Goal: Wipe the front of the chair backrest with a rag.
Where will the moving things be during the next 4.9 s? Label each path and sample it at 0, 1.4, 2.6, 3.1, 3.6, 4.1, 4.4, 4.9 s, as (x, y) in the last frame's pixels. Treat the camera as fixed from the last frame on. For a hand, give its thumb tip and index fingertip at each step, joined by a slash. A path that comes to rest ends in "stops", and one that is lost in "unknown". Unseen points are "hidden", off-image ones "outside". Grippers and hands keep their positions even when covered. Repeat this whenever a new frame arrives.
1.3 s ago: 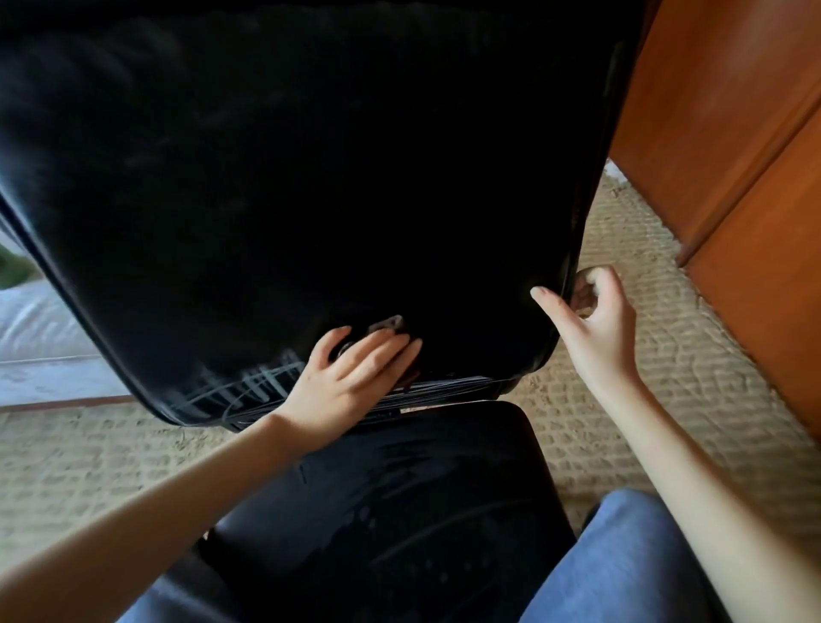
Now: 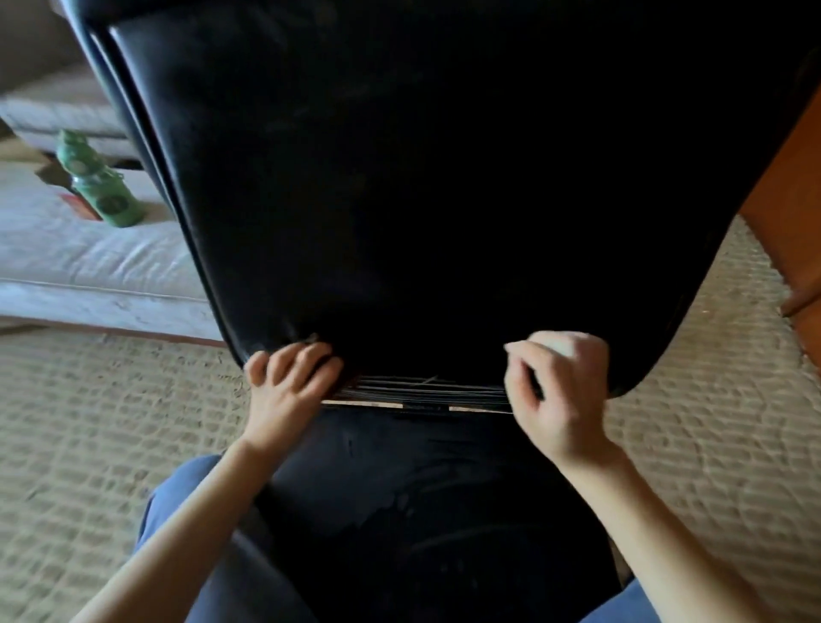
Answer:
black leather office chair: (430, 283) (413, 302) (423, 301) (427, 297) (428, 307) (436, 309) stops
dark reddish-brown rag: (314, 360) (303, 381) (260, 374) (438, 395) (398, 390) (404, 382) (514, 390) (504, 395)
left hand: (325, 370)/(337, 353) (310, 387)/(304, 373) (280, 374)/(271, 385) (434, 407)/(434, 399) (409, 394)/(403, 387) (419, 384)/(415, 387) (525, 394)/(525, 395) (516, 395)/(514, 397)
right hand: (515, 345)/(507, 335) (423, 275)/(406, 226) (427, 273)/(410, 225) (429, 271)/(408, 226) (430, 273)/(409, 227) (509, 302)/(486, 287) (608, 322)/(621, 315) (635, 340)/(686, 359)

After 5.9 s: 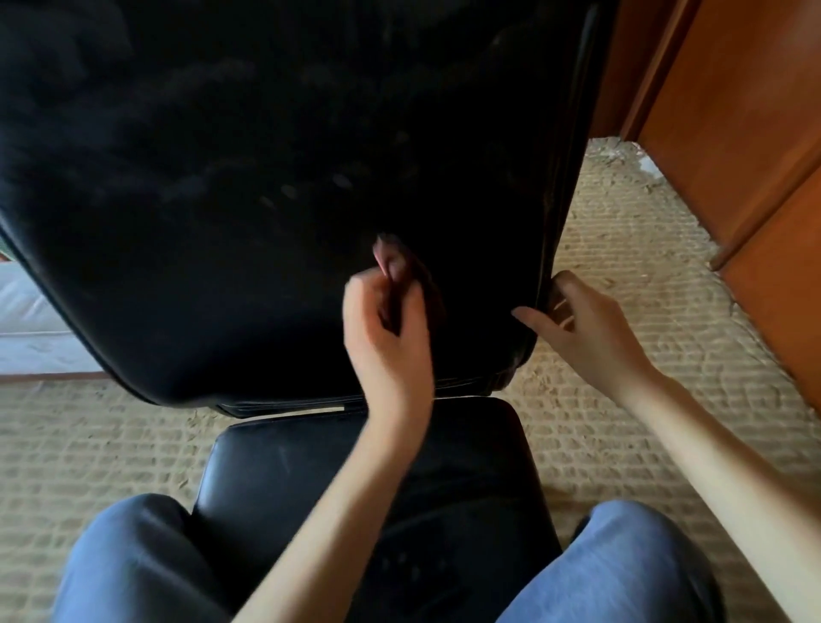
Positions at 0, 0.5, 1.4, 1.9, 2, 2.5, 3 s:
dark reddish-brown rag: (398, 276) (464, 395) (509, 382) (464, 391) (458, 391) (369, 397) (330, 395)
left hand: (405, 286)/(404, 287) (455, 409)/(462, 403) (438, 397)/(458, 350) (415, 388)/(449, 347) (411, 386)/(449, 347) (301, 443)/(320, 403) (244, 449)/(259, 409)
right hand: (516, 311)/(530, 304) (525, 313)/(544, 327) (511, 374)/(519, 369) (484, 380)/(492, 379) (465, 382)/(472, 379) (386, 384)/(396, 379) (342, 388)/(351, 387)

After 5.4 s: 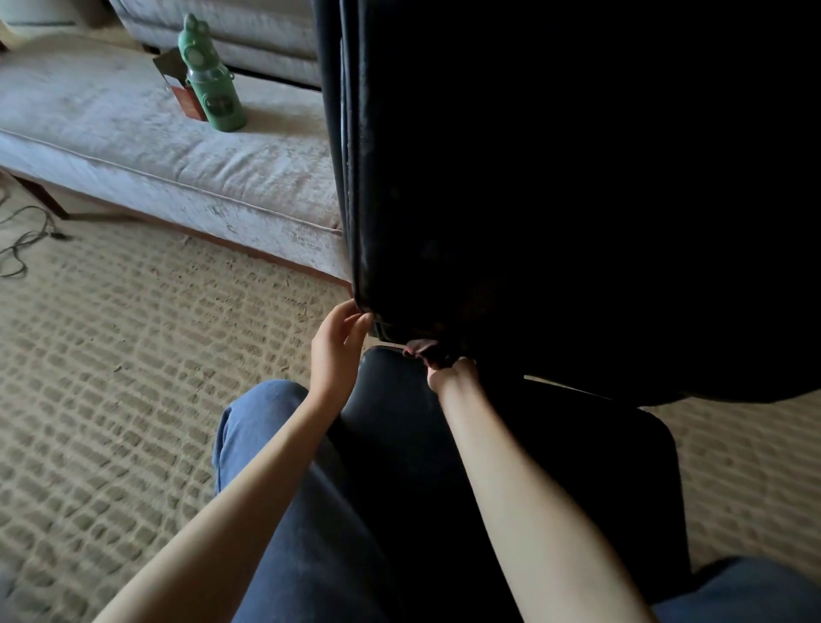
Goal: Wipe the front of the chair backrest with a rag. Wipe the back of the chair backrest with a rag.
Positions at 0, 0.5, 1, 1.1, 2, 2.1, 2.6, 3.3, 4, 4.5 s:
black leather office chair: (539, 283) (546, 279) (544, 280) (537, 280) (542, 281) (549, 284) (548, 280) (556, 274) (620, 231) (582, 211)
dark reddish-brown rag: hidden (437, 354) (655, 408) (650, 401) (635, 399) (574, 384) (645, 411) (416, 368) (747, 212) outside
left hand: (366, 317)/(369, 308) (375, 326)/(367, 314) (442, 334)/(430, 337) (442, 333)/(429, 336) (446, 329)/(438, 345) (444, 332)/(437, 350) (393, 324)/(372, 314) (381, 323)/(370, 324) (614, 283)/(623, 298) outside

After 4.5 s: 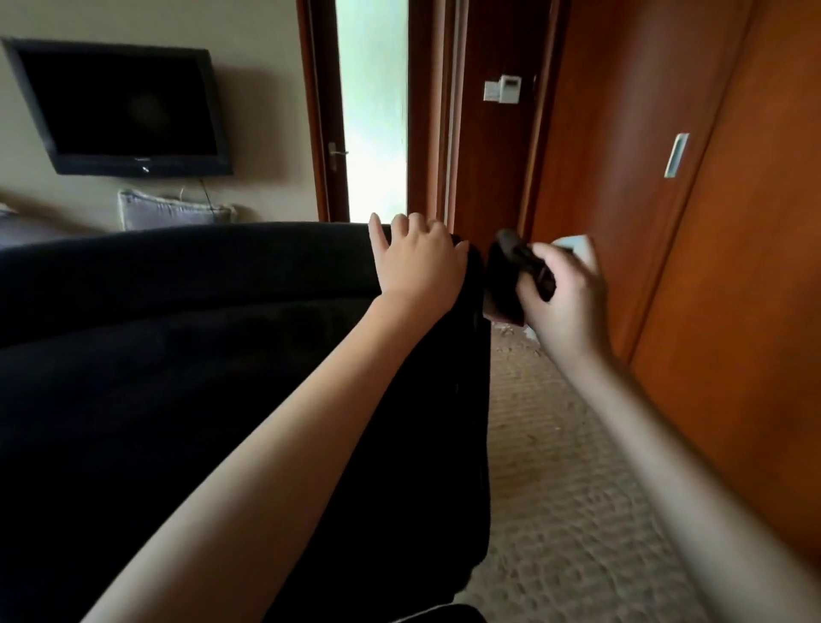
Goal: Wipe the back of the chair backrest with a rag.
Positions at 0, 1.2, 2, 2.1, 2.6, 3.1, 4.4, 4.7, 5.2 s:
black leather office chair: (244, 501) (338, 480) (434, 455) (454, 450) (532, 538) outside outside outside outside
dark reddish-brown rag: (511, 276) (566, 356) (667, 336) (659, 368) outside outside outside outside outside
left hand: (461, 231)/(435, 230) (545, 228)/(544, 231) (634, 243)/(610, 273) (656, 242)/(622, 277) (793, 273)/(748, 304) outside outside outside outside
right hand: (532, 273)/(528, 255) (586, 362)/(574, 348) (665, 340)/(643, 319) (678, 375)/(658, 355) outside/(820, 411) outside outside outside outside

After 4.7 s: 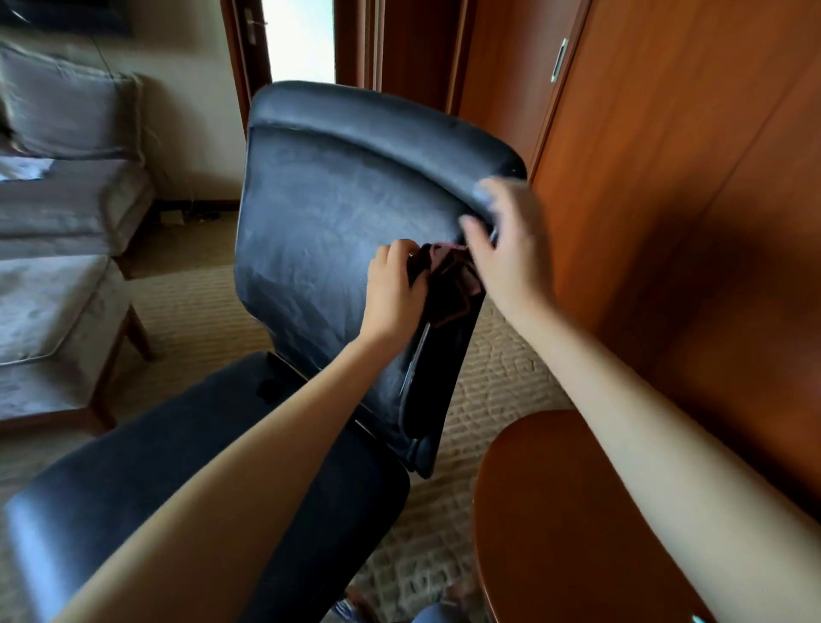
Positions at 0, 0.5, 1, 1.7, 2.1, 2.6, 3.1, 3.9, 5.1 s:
black leather office chair: (327, 353) (341, 353) (355, 402) (343, 412) (338, 418) (347, 412) (349, 413) (356, 419) (368, 427)
dark reddish-brown rag: (444, 277) (433, 278) (390, 430) (384, 459) (437, 389) (388, 486) (417, 344) (421, 319) (366, 538)
left hand: (419, 278)/(417, 259) (422, 286)/(415, 270) (380, 431)/(366, 434) (374, 457)/(373, 463) (439, 399)/(403, 401) (380, 500)/(371, 495) (384, 382)/(398, 332) (416, 352)/(436, 334) (354, 546)/(371, 509)
right hand: (468, 222)/(486, 194) (479, 264)/(497, 287) (493, 313)/(510, 333) (494, 320)/(511, 348) (494, 324)/(513, 353) (495, 320)/(516, 352) (497, 328)/(515, 357) (496, 336)/(510, 361) (500, 347)/(506, 373)

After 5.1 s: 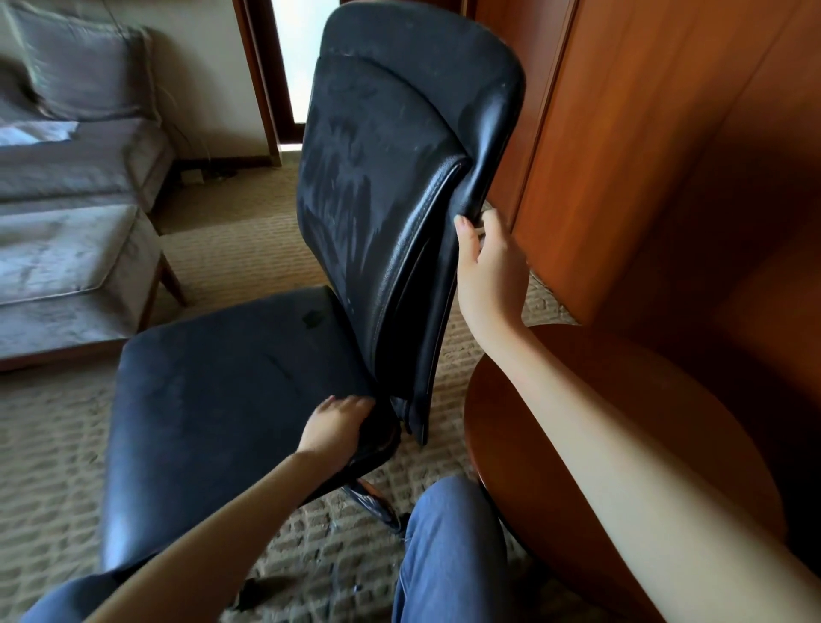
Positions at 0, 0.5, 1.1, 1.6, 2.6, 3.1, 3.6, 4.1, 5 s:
black leather office chair: (353, 289) (353, 295) (351, 292) (366, 290) (367, 300) (366, 306) (360, 318) (339, 351) outside
dark reddish-brown rag: (368, 414) (484, 112) (462, 218) (519, 58) (465, 193) (482, 221) (414, 351) (379, 462) outside
left hand: (358, 418)/(373, 392) (445, 172)/(462, 95) (435, 253)/(446, 195) (475, 33)/(488, 5) (503, 67)/(507, 46) (532, 121)/(512, 63) (527, 132)/(516, 59) (495, 153)/(506, 71) outside
right hand: (464, 216)/(472, 242) (497, 240)/(475, 232) (489, 213)/(468, 239) (528, 53)/(526, 46) (464, 225)/(467, 165) (482, 237)/(480, 200) (412, 341)/(416, 325) (395, 484)/(383, 473) outside

